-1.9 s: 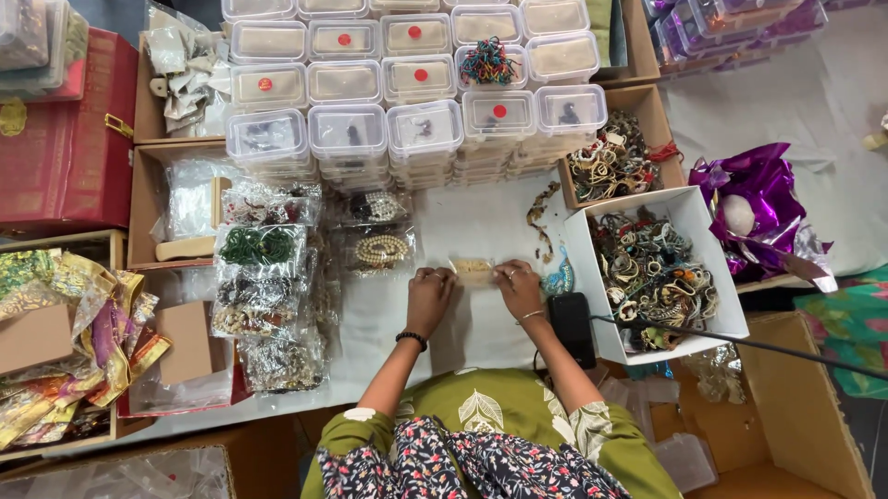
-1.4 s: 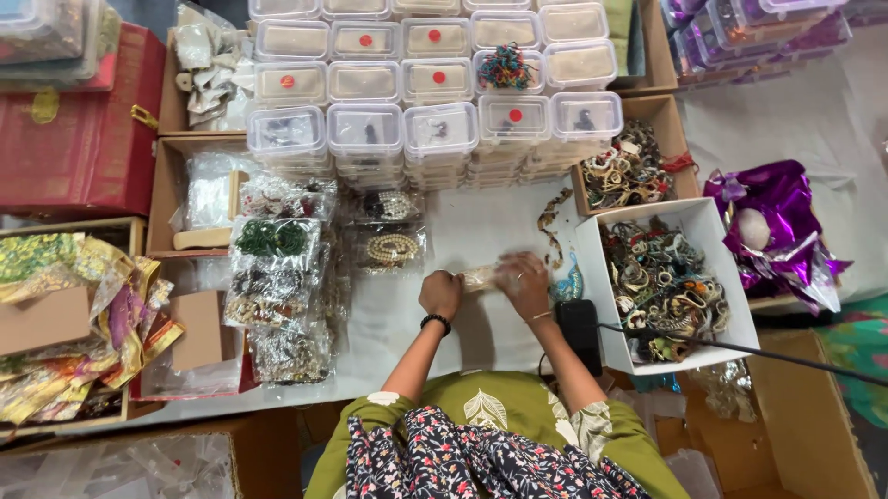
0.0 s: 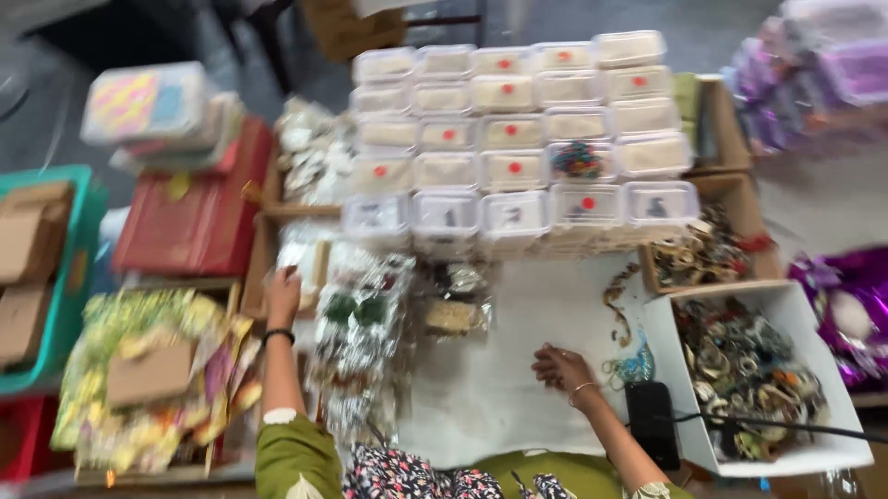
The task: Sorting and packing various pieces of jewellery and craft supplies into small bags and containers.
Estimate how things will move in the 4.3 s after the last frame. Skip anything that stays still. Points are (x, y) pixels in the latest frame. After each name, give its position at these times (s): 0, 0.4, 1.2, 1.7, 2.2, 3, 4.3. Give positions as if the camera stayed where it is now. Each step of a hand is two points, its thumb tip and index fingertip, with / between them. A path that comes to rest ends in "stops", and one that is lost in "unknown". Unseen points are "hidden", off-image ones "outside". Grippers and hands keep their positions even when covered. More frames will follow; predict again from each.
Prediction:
empty clear plastic bag: hidden hidden hidden (260, 237) (357, 265) (537, 316) (541, 324)
left hand: (297, 271)/(295, 264) (304, 264)/(298, 253) (305, 261)/(297, 263) (263, 254)/(257, 257) unknown
right hand: (547, 342)/(537, 355) (543, 335)/(536, 352) (541, 334)/(537, 353) (541, 329)/(535, 346) (540, 328)/(535, 346) (693, 385)/(678, 355) (712, 359)/(726, 353)

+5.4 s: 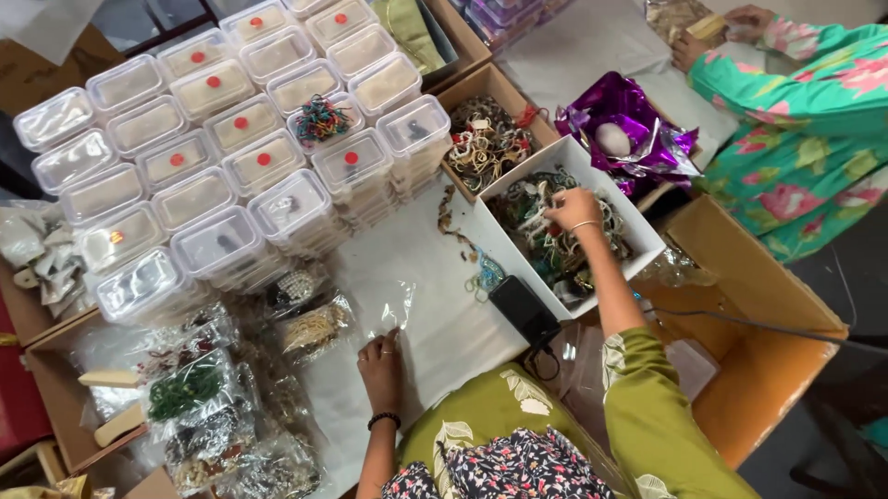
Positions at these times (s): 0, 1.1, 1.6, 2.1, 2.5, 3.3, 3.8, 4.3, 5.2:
black and cream twisted necklace: (552, 212) (701, 137) (654, 134) (564, 235) hidden hidden hidden hidden hidden
cream bead strand with tag: hidden hidden hidden hidden (579, 209) (556, 162) (500, 195) (395, 249) (395, 249)
left hand: (396, 350)/(396, 330) (391, 353)/(393, 333) (394, 346)/(392, 326) (393, 346)/(391, 327) (395, 345)/(393, 326) (399, 337)/(402, 318) (395, 336)/(396, 318) (407, 364)/(409, 350) (409, 364)/(410, 352)
right hand: (548, 213)/(553, 198) (807, 85)/(804, 59) (739, 95)/(739, 75) (557, 256)/(568, 228) (595, 211)/(598, 197) (590, 132)/(594, 127) (498, 173)/(493, 154) (524, 250)/(541, 237) (561, 207)/(560, 208)

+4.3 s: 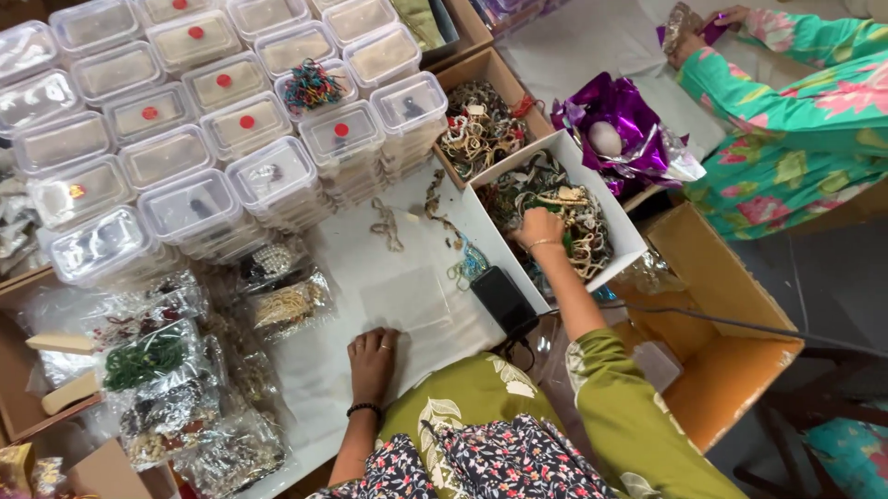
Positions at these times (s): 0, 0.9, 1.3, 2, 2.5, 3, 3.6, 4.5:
empty clear plastic bag: (404, 298) (404, 298) (404, 298) (404, 298) (389, 328) (370, 331) (301, 327) (310, 314)
cream bead strand with tag: (386, 225) (386, 225) (386, 225) (386, 225) (386, 225) (386, 225) (386, 225) (391, 247)
cream bead strand: hidden (551, 213) (505, 181) (397, 244) (397, 244) (397, 244) (397, 244) (394, 253)
left hand: (391, 344)/(393, 331) (393, 344)/(394, 332) (393, 345)/(395, 332) (406, 345)/(405, 336) (380, 332)/(369, 330) (376, 323)/(374, 324) (348, 330)/(342, 341) (389, 333)/(387, 321)
right hand: (515, 237)/(532, 226) (559, 194)/(558, 195) (537, 155)/(532, 157) (410, 214)/(412, 206) (430, 306)/(430, 277) (398, 294)/(409, 271) (375, 309)/(374, 305) (396, 267)/(381, 252)

